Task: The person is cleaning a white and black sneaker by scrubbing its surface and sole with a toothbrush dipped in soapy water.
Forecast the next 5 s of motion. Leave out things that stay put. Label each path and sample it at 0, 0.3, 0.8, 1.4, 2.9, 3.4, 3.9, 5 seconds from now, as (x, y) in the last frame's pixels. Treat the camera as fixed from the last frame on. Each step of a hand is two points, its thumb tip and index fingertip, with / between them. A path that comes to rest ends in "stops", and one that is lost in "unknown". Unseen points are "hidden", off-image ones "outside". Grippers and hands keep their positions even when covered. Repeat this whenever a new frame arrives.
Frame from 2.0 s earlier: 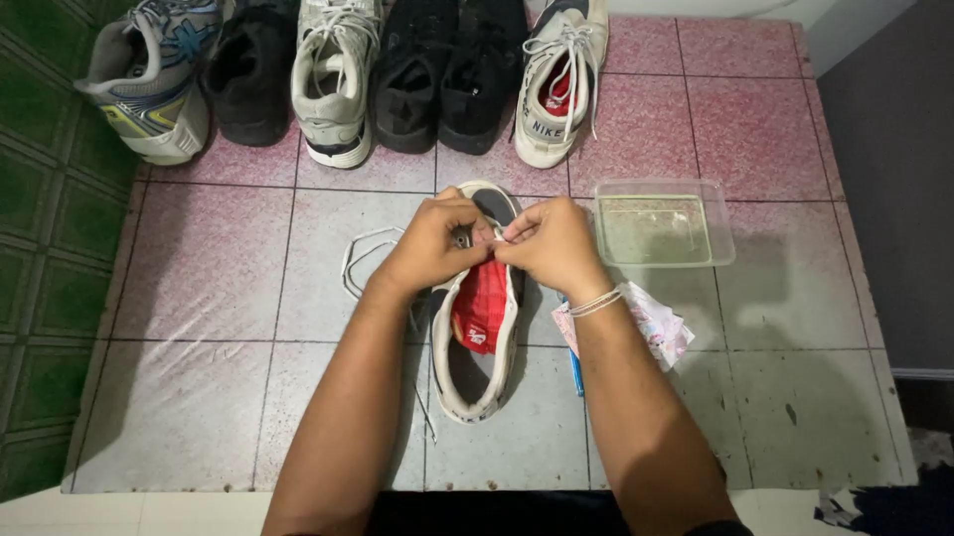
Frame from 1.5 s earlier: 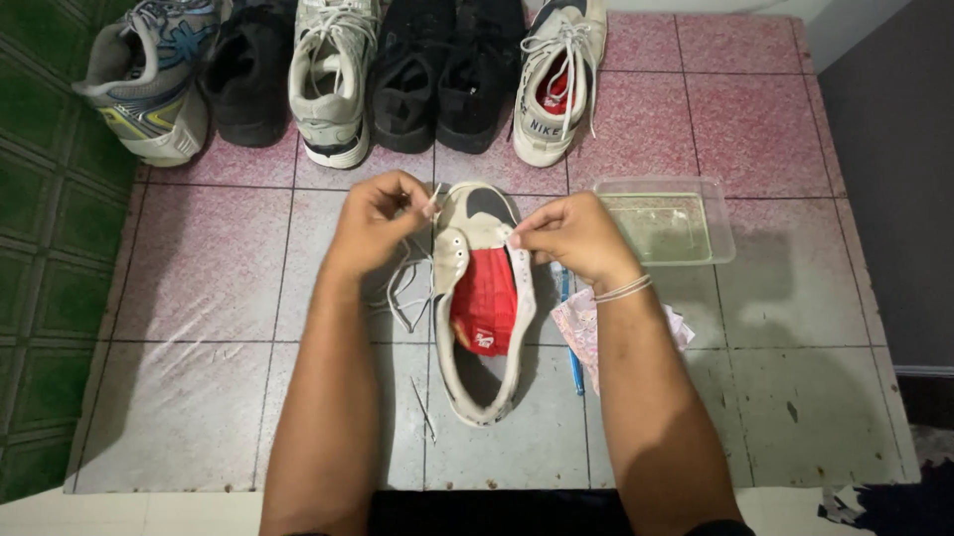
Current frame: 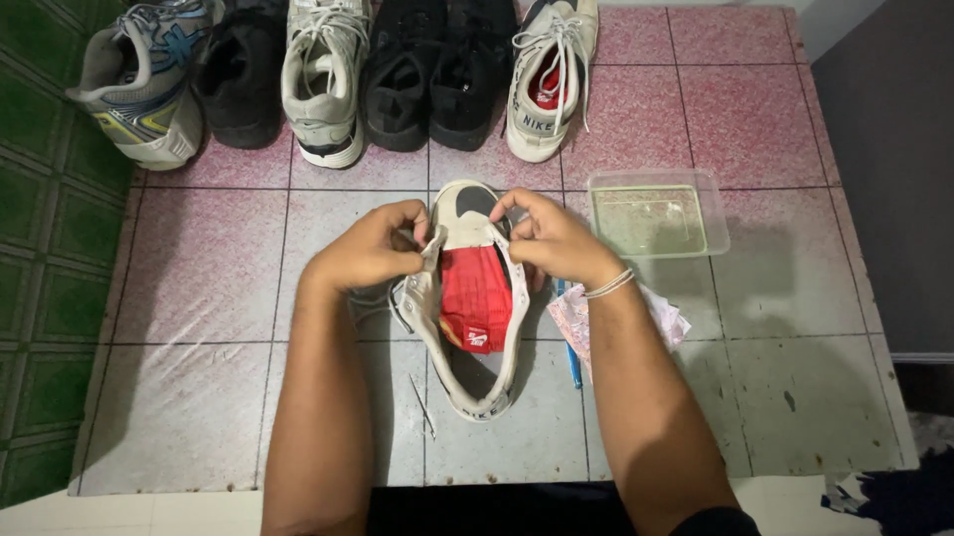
blue toothbrush: (569, 339) (569, 339) (569, 339) (569, 339) (569, 339) (569, 339) (569, 339) (571, 300)
left hand: (422, 262)/(423, 244) (472, 323)/(473, 261) (438, 271)/(428, 282) (421, 273)/(427, 270) (489, 364)/(490, 343) (499, 338)/(482, 318) (483, 321)/(473, 328) (458, 328)/(413, 284)
right hand: (517, 256)/(496, 219) (509, 251)/(487, 216) (507, 252)/(484, 217) (516, 250)/(487, 215) (506, 254)/(493, 224) (561, 243)/(570, 252) (585, 301)/(586, 298) (572, 312)/(582, 316)

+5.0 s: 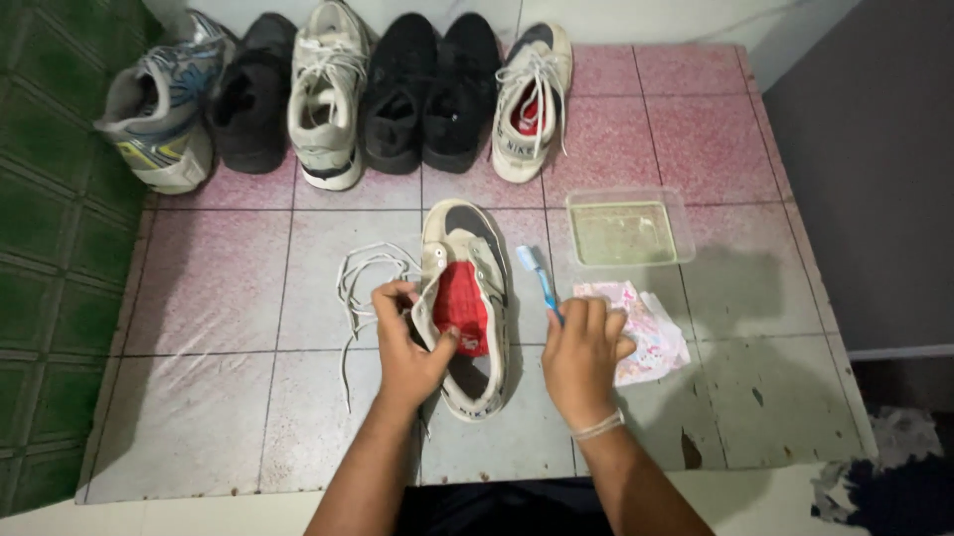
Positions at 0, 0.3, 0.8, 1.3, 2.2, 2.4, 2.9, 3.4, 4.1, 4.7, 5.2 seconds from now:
white and black sneaker with red tongue: (465, 308) (466, 310) (469, 311) (469, 309) (468, 310) (469, 310) (467, 311) (475, 307) (462, 306) (455, 302) (483, 254)
blue toothbrush: (549, 295) (580, 308) (639, 234) (630, 235) (629, 238) (630, 239) (642, 231) (615, 239) (553, 265) (506, 231) (537, 216)
left hand: (450, 329)/(409, 290) (452, 329)/(416, 289) (453, 326)/(422, 289) (453, 325)/(423, 290) (454, 327)/(423, 291) (453, 327)/(423, 291) (453, 327)/(422, 294) (506, 297)/(460, 302) (460, 271)/(462, 276) (448, 270)/(434, 262) (460, 240)/(476, 242)
right hand: (555, 314)/(563, 317) (577, 321)/(577, 318) (650, 254)/(639, 242) (639, 250)/(629, 247) (640, 252)/(631, 246) (641, 253)/(633, 251) (655, 247)/(644, 238) (621, 249)/(616, 233) (566, 275)/(559, 259) (533, 246)/(523, 237) (565, 249)/(557, 233)

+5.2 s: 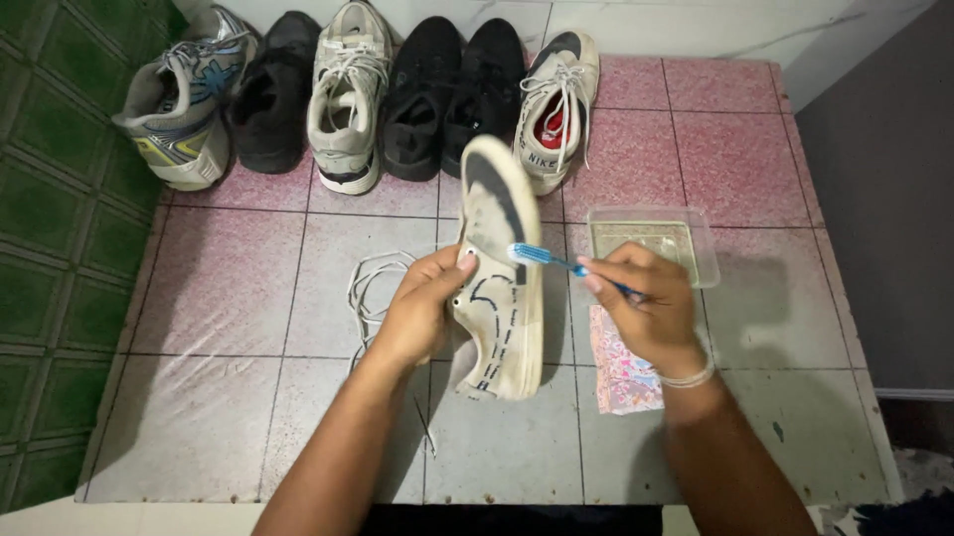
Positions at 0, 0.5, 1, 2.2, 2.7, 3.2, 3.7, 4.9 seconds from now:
white and black sneaker with red tongue: (499, 274) (486, 288) (483, 300) (489, 281) (476, 291) (503, 220) (511, 237) (515, 269)
blue toothbrush: (575, 268) (565, 244) (534, 296) (556, 302) (520, 297) (575, 217) (582, 222) (586, 269)
left hand: (476, 258)/(492, 261) (441, 256)/(459, 263) (441, 272)/(455, 282) (459, 229)/(469, 254) (445, 248)/(454, 256) (474, 156)/(451, 195) (492, 175)/(483, 211) (502, 194)/(496, 224)
right hand: (586, 276)/(579, 258) (594, 249)/(580, 240) (590, 294)/(548, 304) (580, 309)/(568, 291) (550, 293)/(524, 298) (604, 226)/(602, 234) (623, 236)/(610, 233) (625, 282)/(602, 277)

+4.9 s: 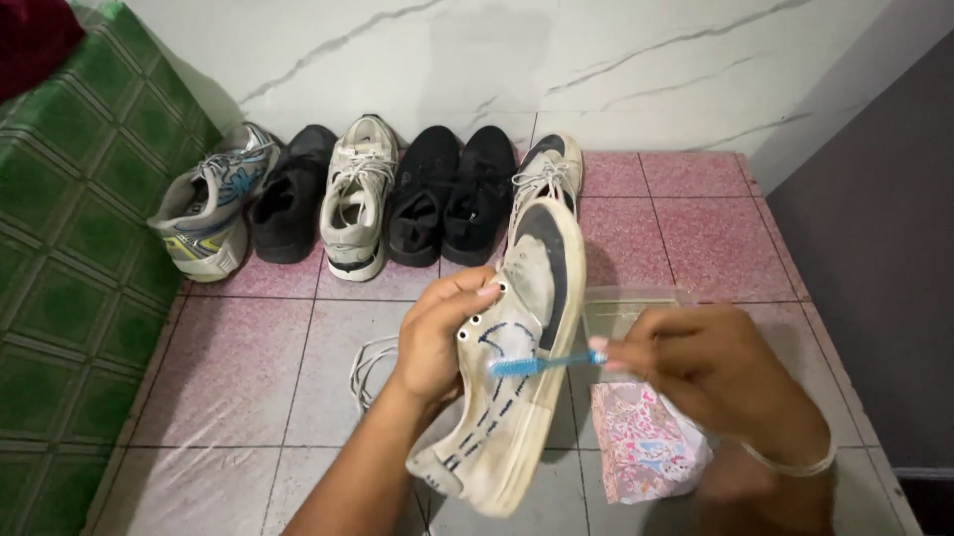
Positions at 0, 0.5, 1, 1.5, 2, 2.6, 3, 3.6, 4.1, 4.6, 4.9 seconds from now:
blue toothbrush: (575, 359) (576, 368) (578, 379) (567, 401) (568, 406) (578, 340) (560, 410) (584, 366) (585, 377) (575, 386) (582, 362)
left hand: (494, 291)/(490, 318) (493, 289)/(494, 314) (502, 296)/(519, 298) (511, 300)/(518, 317) (505, 298)/(514, 291) (513, 301)/(522, 292) (513, 303)/(523, 306) (498, 297)/(509, 290) (491, 293)/(496, 306) (501, 301)/(511, 310) (504, 301)/(492, 328)
right hand: (612, 371)/(591, 367) (607, 377)/(599, 381) (611, 385)/(593, 388) (603, 403)/(575, 396) (603, 409)/(580, 403) (627, 353)/(605, 348) (597, 410)/(568, 404) (639, 380)/(613, 372) (637, 391)/(616, 381) (619, 399)/(615, 398) (635, 380)/(609, 357)

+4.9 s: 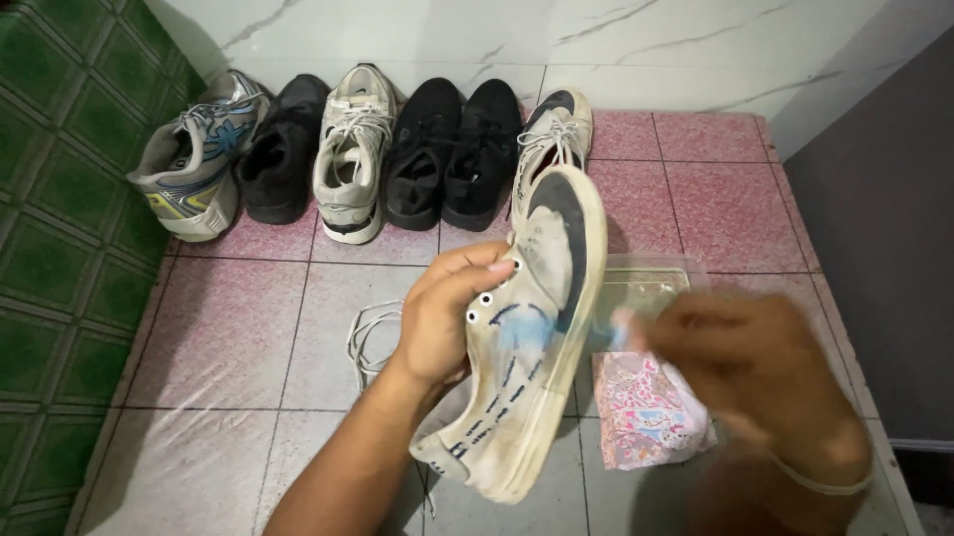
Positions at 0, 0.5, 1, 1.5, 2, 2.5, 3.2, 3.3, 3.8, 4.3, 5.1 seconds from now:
blue toothbrush: (590, 335) (591, 331) (574, 347) (564, 374) (568, 367) (559, 395) (572, 357) (565, 369) (559, 357) (591, 335) (550, 377)
left hand: (509, 268)/(496, 296) (511, 273)/(522, 263) (512, 266)/(524, 282) (510, 272)/(523, 270) (509, 272)/(490, 300) (504, 271)/(518, 270) (510, 276)/(518, 264) (516, 273)/(526, 277) (506, 273)/(515, 260) stops
right hand: (645, 354)/(621, 330) (628, 351)/(614, 342) (622, 385)/(606, 348) (591, 375)/(586, 368) (602, 351)/(604, 363) (588, 381)/(600, 387) (596, 357)/(598, 360) (588, 362)/(594, 373) (599, 357)/(604, 365) (629, 317)/(630, 319) (579, 360)/(584, 374)

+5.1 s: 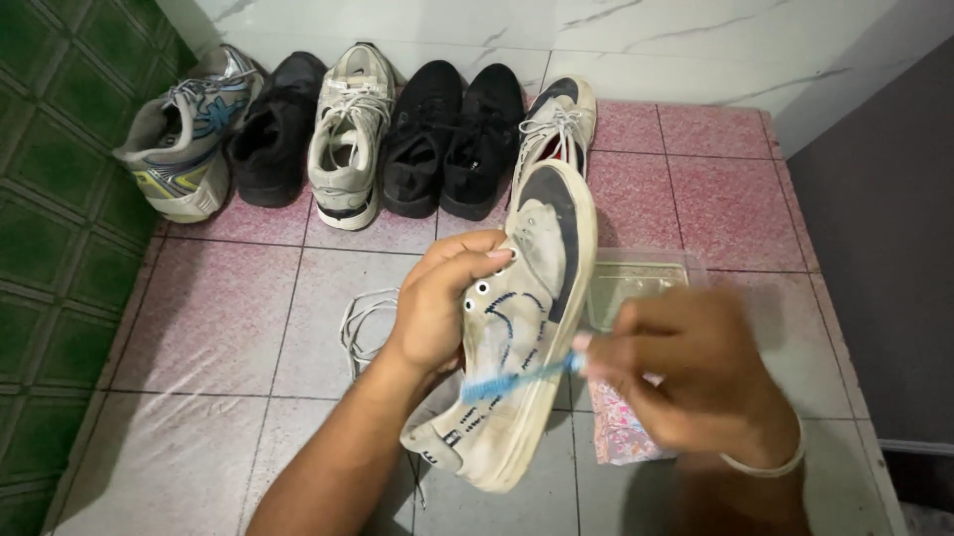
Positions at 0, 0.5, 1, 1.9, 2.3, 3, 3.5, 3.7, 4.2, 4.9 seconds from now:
blue toothbrush: (549, 371) (561, 345) (568, 341) (592, 297) (584, 332) (606, 279) (625, 276) (599, 314) (571, 328) (555, 338)
left hand: (503, 256)/(512, 257) (501, 259)/(508, 269) (501, 258)/(509, 265) (509, 262)/(513, 272) (502, 264)/(514, 260) (502, 264)/(517, 253) (500, 275)/(492, 297) (497, 268)/(505, 281) (509, 274)/(518, 259) (502, 272)/(509, 257)
right hand: (579, 354)/(584, 369) (595, 344)/(617, 370) (610, 341)/(616, 357) (633, 331)/(626, 333) (623, 345)/(613, 346) (641, 308)/(641, 287) (660, 300)/(662, 288) (645, 324)/(637, 313) (607, 321)/(612, 324) (598, 335)/(600, 356)

